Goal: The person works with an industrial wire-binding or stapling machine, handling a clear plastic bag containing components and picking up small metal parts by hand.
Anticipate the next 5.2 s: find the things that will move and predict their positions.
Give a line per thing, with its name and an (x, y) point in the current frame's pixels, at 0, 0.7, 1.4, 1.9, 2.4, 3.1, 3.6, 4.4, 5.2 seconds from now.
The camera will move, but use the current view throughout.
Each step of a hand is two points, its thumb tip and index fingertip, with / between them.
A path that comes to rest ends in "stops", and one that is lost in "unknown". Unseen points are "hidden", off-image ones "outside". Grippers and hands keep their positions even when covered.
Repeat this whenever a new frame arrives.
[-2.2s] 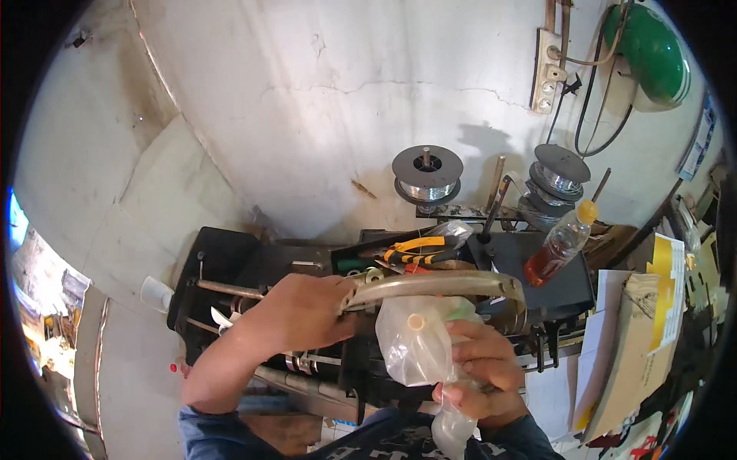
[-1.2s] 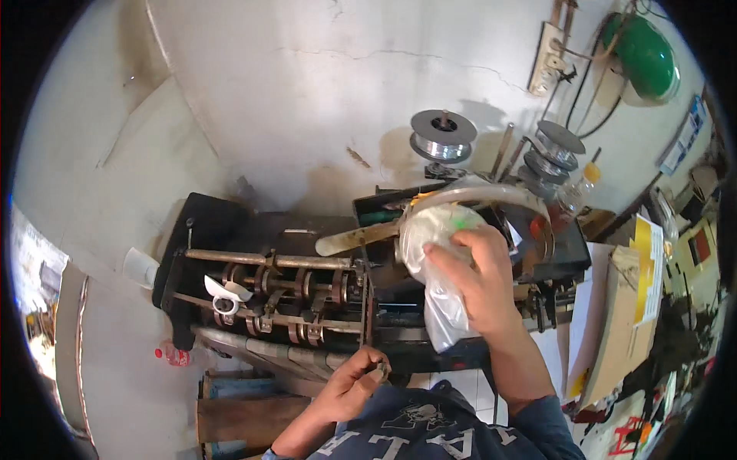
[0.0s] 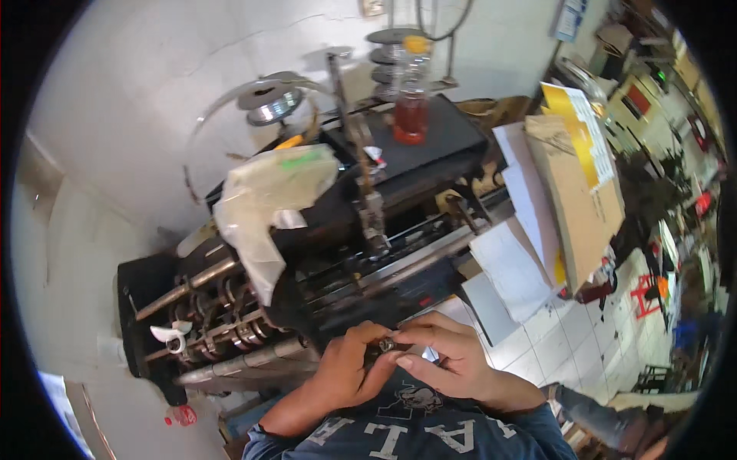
small metal machine part: (388, 344) (561, 434) (602, 449) (647, 405) (654, 419) (649, 428) (648, 428) (653, 424) (651, 418)
small metal pin fitting: hidden (545, 428) (593, 442) (647, 391) (661, 392) (657, 409) (656, 414) (656, 414) (656, 408)
left hand: (395, 358)/(382, 331) (546, 438)/(561, 423) (587, 454)/(600, 442) (640, 405)/(650, 396) (656, 399)/(664, 393) (660, 404)/(656, 410) (659, 410)/(656, 415) (658, 412)/(656, 412) (657, 404)/(656, 407)
right hand: (403, 364)/(397, 336) (552, 439)/(569, 426) (596, 451)/(609, 441) (645, 406)/(650, 398) (653, 419)/(657, 413) (647, 429)/(652, 426) (646, 429)/(651, 425) (651, 428)/(655, 419) (648, 417)/(653, 419)

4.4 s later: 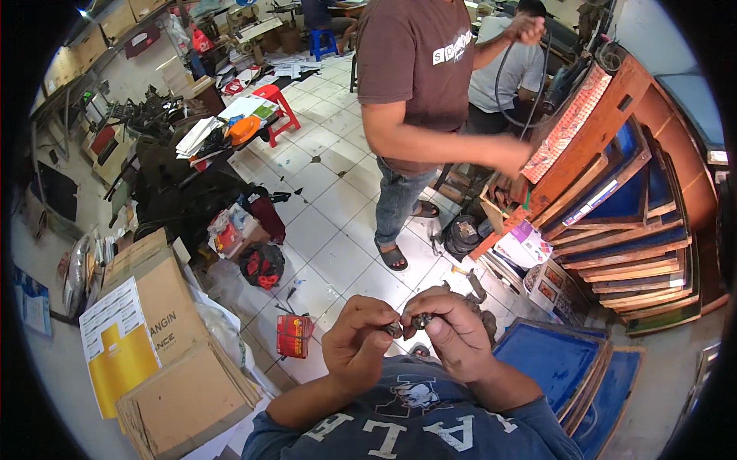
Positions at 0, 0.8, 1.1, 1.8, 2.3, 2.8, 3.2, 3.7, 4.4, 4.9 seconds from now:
small metal machine part: (420, 321) (403, 329) (402, 333) (410, 334) (408, 334) (409, 325) (411, 325) (406, 336) (411, 332) (411, 322)
small metal pin fitting: (393, 330) (377, 332) (381, 331) (384, 335) (387, 336) (389, 332) (389, 329) (374, 321) (388, 329) (396, 321)
left hand: (387, 340)/(388, 317) (366, 339)/(376, 320) (366, 337)/(376, 321) (371, 343)/(380, 326) (386, 348)/(385, 323) (394, 346)/(387, 324) (400, 344)/(387, 321) (383, 334)/(368, 309) (392, 342)/(388, 315) (392, 335)/(391, 310)
right hand: (431, 326)/(409, 312) (398, 345)/(405, 324) (392, 350)/(411, 336) (395, 352)/(419, 341) (396, 350)/(421, 338) (411, 339)/(413, 313) (411, 340)/(413, 312) (404, 350)/(411, 326) (408, 345)/(413, 323) (411, 337)/(414, 314)

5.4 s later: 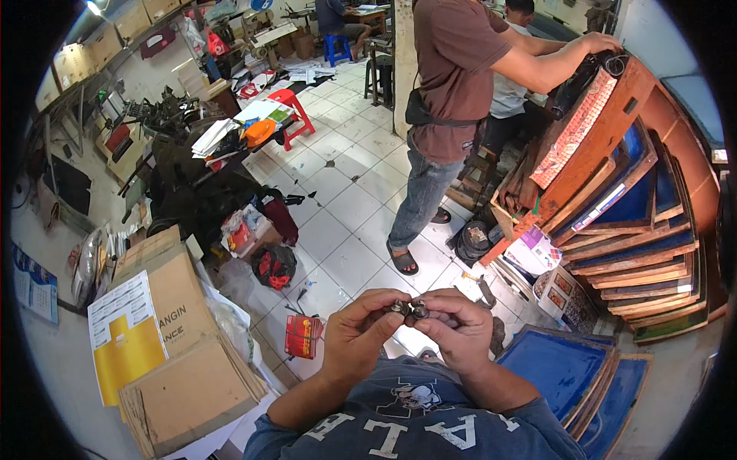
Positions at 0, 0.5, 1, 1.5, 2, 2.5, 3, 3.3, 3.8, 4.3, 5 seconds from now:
small metal machine part: (418, 309) (419, 315) (419, 314) (420, 311) (421, 311) (423, 307) (421, 306) (420, 306) (418, 309) (414, 308) (410, 292)
small metal pin fitting: (401, 308) (404, 312) (406, 311) (409, 309) (410, 309) (412, 306) (410, 306) (409, 306) (404, 308) (401, 307) (370, 298)
left hand: (396, 320)/(400, 298) (400, 327)/(397, 306) (403, 327)/(399, 307) (403, 326)/(401, 306) (406, 324)/(402, 305) (410, 321)/(405, 302) (407, 321)/(402, 303) (405, 323)/(401, 303) (402, 324)/(391, 296) (400, 324)/(376, 288) (368, 302)/(373, 291)
right hand: (421, 326)/(423, 304) (416, 329)/(421, 309) (416, 330)/(422, 308) (417, 328)/(422, 306) (419, 326)/(424, 304) (421, 323)/(426, 302) (421, 322)/(426, 302) (419, 322)/(426, 303) (420, 322)/(423, 302) (416, 322)/(422, 305) (410, 299)/(403, 284)

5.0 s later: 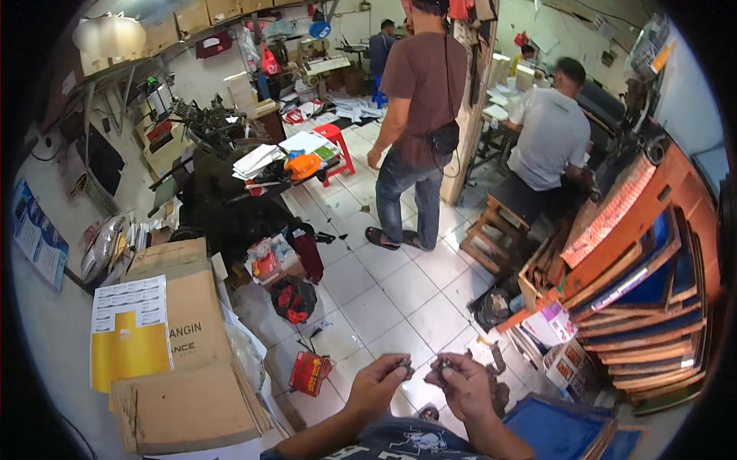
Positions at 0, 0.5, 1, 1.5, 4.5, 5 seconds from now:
small metal machine part: (443, 366) (398, 342) (423, 226) hidden (419, 70) (448, 56)
small metal pin fitting: (405, 366) (373, 334) hidden hidden hidden hidden
left hand: (403, 370)/(409, 360) (369, 333)/(373, 327) (416, 222)/(417, 225) (401, 160)/(402, 163) unknown
right hand: (443, 372)/(439, 358) (404, 344)/(391, 338) (425, 227)/(421, 223) (409, 161)/(407, 158) (418, 69)/(420, 71) (447, 56)/(448, 57)

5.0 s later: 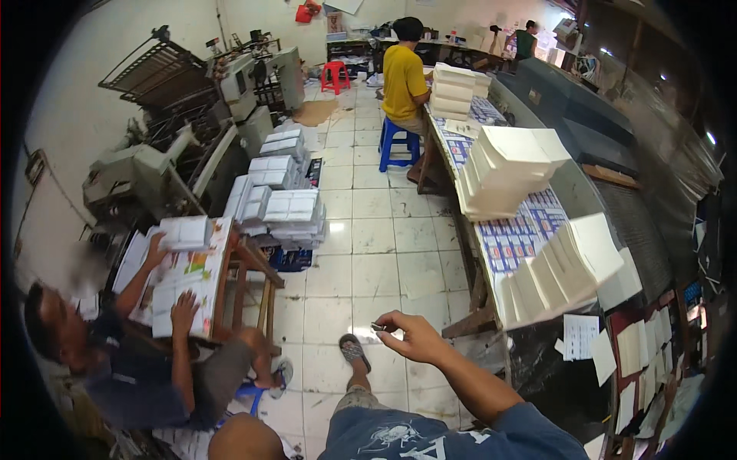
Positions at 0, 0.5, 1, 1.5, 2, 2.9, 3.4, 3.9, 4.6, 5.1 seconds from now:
small metal machine part: (379, 328) (394, 195) (349, 99) (362, 115) (356, 87) hidden hidden hidden hidden (519, 72)
small metal pin fitting: hidden hidden (286, 189) (273, 133) hidden hidden hidden hidden hidden (508, 70)
right hand: (381, 336)/(380, 323) (396, 195)/(397, 193) (351, 99)/(352, 98) (363, 113)/(363, 114) (356, 84)/(356, 86) (384, 83)/(386, 86) (411, 80)/(412, 83) (439, 84)/(439, 86) (482, 78)/(481, 80) (519, 71)/(520, 73)

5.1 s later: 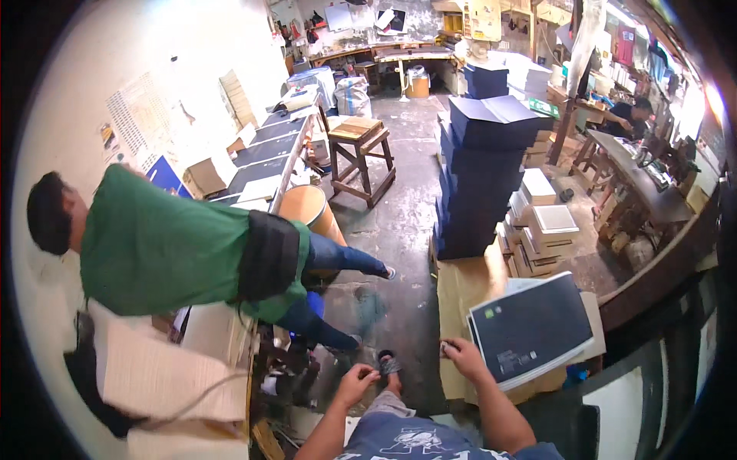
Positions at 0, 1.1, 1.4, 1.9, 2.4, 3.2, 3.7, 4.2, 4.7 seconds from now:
small metal machine part: (443, 348) (397, 175) hidden hidden hidden hidden hidden hidden hidden
small metal pin fitting: (375, 374) hidden hidden hidden hidden hidden (361, 66) (352, 66) (331, 68)
left hand: (375, 375)/(372, 373) (354, 185)/(354, 186) (352, 136)/(353, 138) (378, 100)/(377, 100) (387, 85)/(387, 86) (385, 70)/(385, 70) (362, 65)/(361, 67) (352, 65)/(351, 66) (332, 67)/(331, 68)
right hand: (447, 349)/(443, 344) (400, 173)/(400, 177) (431, 194)/(436, 193) (454, 161)/(455, 165) (433, 115)/(434, 117) (436, 92)/(437, 92) (407, 90)/(407, 90) (377, 82)/(376, 82) (356, 81)/(355, 81)

